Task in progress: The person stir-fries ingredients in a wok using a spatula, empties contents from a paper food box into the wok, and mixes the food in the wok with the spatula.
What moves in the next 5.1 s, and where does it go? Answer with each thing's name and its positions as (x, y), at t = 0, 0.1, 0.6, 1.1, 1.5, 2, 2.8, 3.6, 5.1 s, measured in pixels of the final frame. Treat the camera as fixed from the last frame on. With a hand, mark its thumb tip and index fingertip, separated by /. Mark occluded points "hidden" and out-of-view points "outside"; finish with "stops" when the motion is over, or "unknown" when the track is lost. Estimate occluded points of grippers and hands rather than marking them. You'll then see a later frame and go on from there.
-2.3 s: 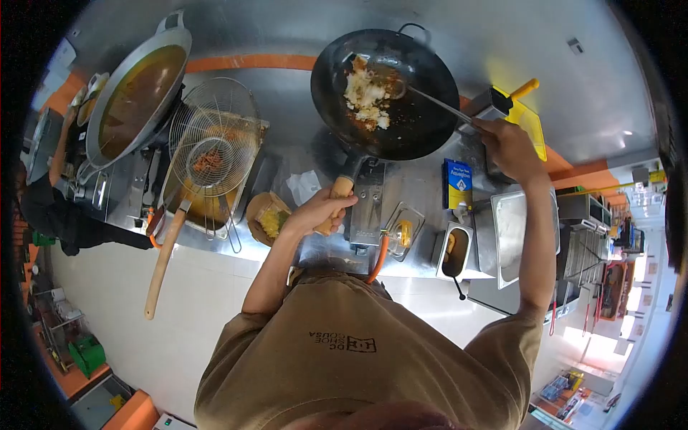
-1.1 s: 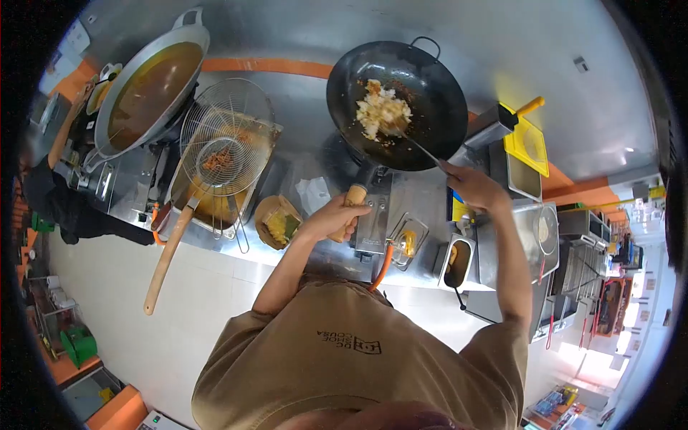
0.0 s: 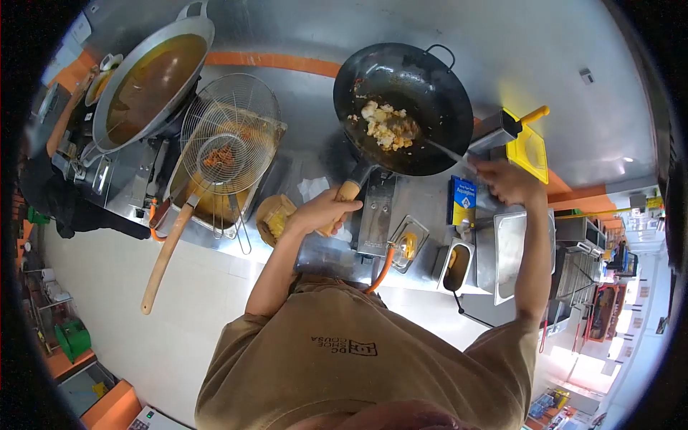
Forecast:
long metal spatula: (444, 149) (428, 158) (448, 155) (467, 156) (454, 122) (418, 156) (431, 158) (432, 136) (459, 145)
left hand: (361, 205)/(351, 203) (364, 210)/(355, 209) (369, 207)/(360, 205) (362, 205)/(353, 202) (357, 195)/(364, 213) (366, 269)/(363, 277) (368, 262)/(374, 266) (363, 203)/(378, 213) (362, 211)/(360, 207)
right hand: (472, 174)/(461, 160) (457, 186)/(449, 173) (477, 176)/(467, 160) (497, 173)/(488, 163) (489, 153)/(481, 139) (448, 185)/(440, 171) (463, 184)/(456, 172) (457, 165)/(451, 152) (490, 171)/(484, 159)

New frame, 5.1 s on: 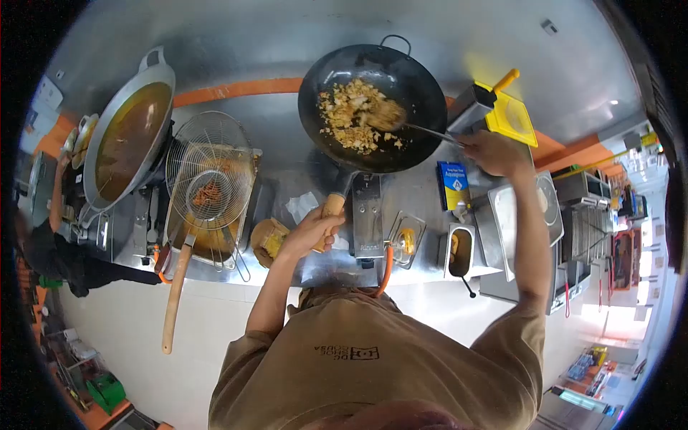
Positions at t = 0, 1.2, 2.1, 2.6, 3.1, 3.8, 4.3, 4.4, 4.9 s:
long metal spatula: (428, 131) (404, 133) (409, 156) (416, 140) (383, 133) (400, 132) (396, 93) (403, 84) (389, 134)
left hand: (344, 219)/(343, 215) (324, 212)/(316, 214) (345, 216)/(347, 218) (346, 215)/(346, 218) (346, 218)/(344, 222) (350, 215)/(348, 218) (338, 212)/(335, 216) stops
right hand: (465, 150)/(457, 139) (443, 148)/(443, 149) (452, 184)/(445, 180) (459, 156)/(453, 156) (417, 151)/(411, 152) (426, 150)/(423, 149) (437, 104)/(428, 97) (447, 88)/(439, 79) (430, 159)/(426, 153)

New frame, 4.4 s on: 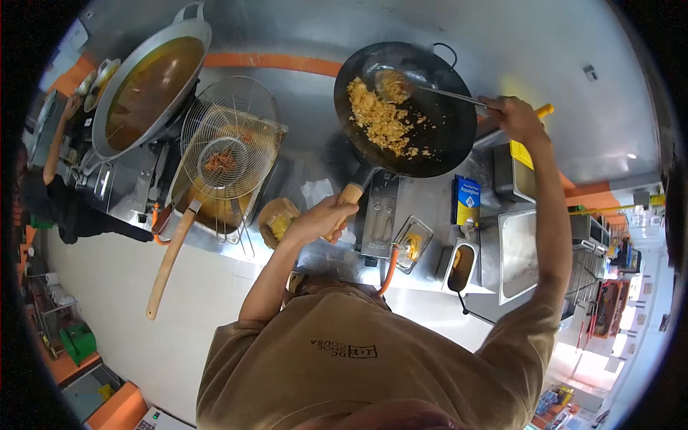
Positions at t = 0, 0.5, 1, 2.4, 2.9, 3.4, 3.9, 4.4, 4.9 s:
long metal spatula: (448, 95) (424, 141) (447, 157) (453, 94) (436, 149) (458, 171) (461, 134) (426, 129) (445, 152)
right hand: (490, 110)/(483, 99) (459, 174)/(455, 166) (477, 173)/(476, 179) (485, 118)/(482, 112) (466, 171)/(465, 172) (494, 183)/(501, 192) (489, 152)/(493, 153) (455, 149)/(457, 153) (469, 175)/(472, 171)

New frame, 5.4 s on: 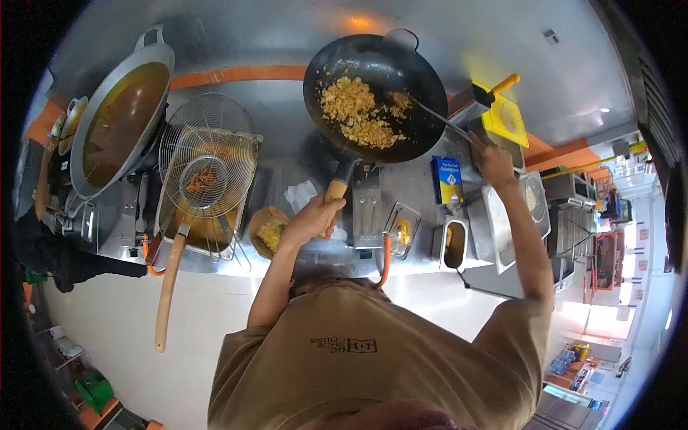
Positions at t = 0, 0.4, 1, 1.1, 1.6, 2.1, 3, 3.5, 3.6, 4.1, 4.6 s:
long metal spatula: (443, 119) (458, 126) (478, 117) (469, 134) (411, 97) (416, 142) (390, 124) (421, 140) (405, 129) (415, 102) (401, 75)
right hand: (479, 149)/(469, 132) (488, 165)/(484, 145) (507, 127)/(510, 125) (502, 126)/(509, 128) (440, 108)/(440, 109) (441, 156)/(439, 151) (416, 134)/(415, 132) (446, 146)/(447, 154) (431, 150)/(430, 151) (445, 119)/(441, 112) (436, 73)/(429, 72)

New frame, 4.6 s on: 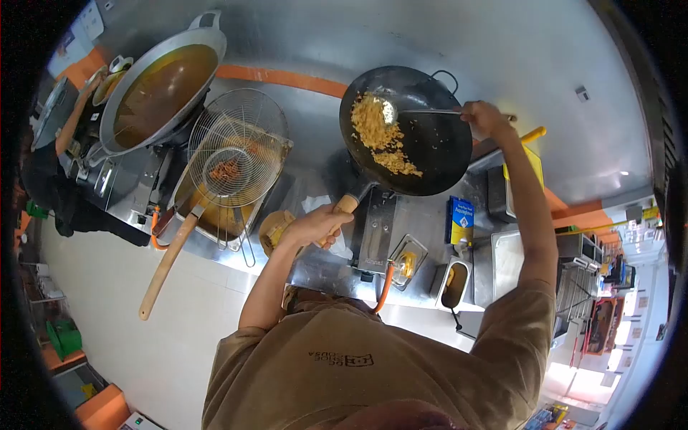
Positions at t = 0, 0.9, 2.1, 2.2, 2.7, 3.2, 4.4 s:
long metal spatula: (434, 112) (438, 166) (430, 162) (432, 147) (430, 164) (424, 163) (450, 129)
left hand: (354, 217)/(347, 219) (357, 220)/(351, 222) (369, 223)/(371, 227) (367, 224)/(369, 227) (370, 224)/(366, 231) (371, 226)/(368, 231) (359, 217)/(363, 218)
right hand: (467, 115)/(461, 113) (464, 179)/(460, 175) (455, 182)/(450, 174) (461, 171)/(456, 160) (455, 185)/(448, 183) (448, 183)/(445, 178) (477, 149)/(475, 143)

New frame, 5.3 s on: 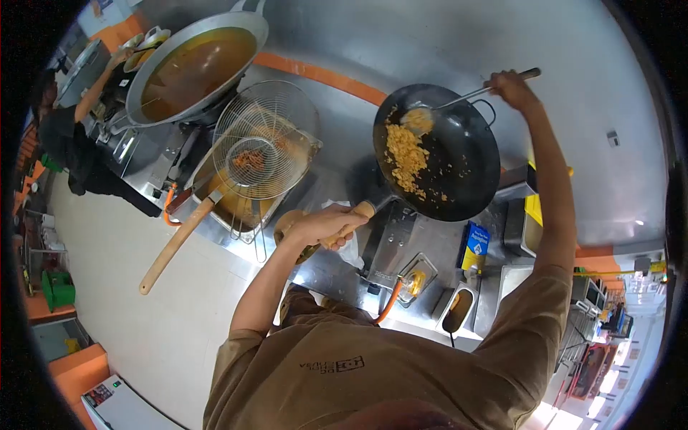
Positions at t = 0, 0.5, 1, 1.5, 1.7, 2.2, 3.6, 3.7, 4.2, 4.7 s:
long metal spatula: (462, 98) (474, 134) (455, 195) (484, 182) (465, 193) (458, 170) (457, 184) (459, 167) (473, 160) (497, 192)
left hand: (367, 219)/(358, 225) (368, 221)/(363, 231) (382, 236)/(379, 241) (409, 257)/(411, 259) (411, 258)/(410, 260) (403, 251)/(397, 253) (424, 269)/(415, 267) (421, 268)/(414, 265) (398, 254)/(389, 249) (372, 294)/(370, 300)
right hand: (491, 92)/(485, 87) (511, 140)/(509, 136) (469, 215)/(471, 213) (505, 197)/(507, 195) (487, 211)/(489, 205) (479, 191)/(477, 184) (475, 205)/(477, 204) (476, 184)/(480, 182) (489, 184)/(492, 185) (517, 229)/(513, 208)

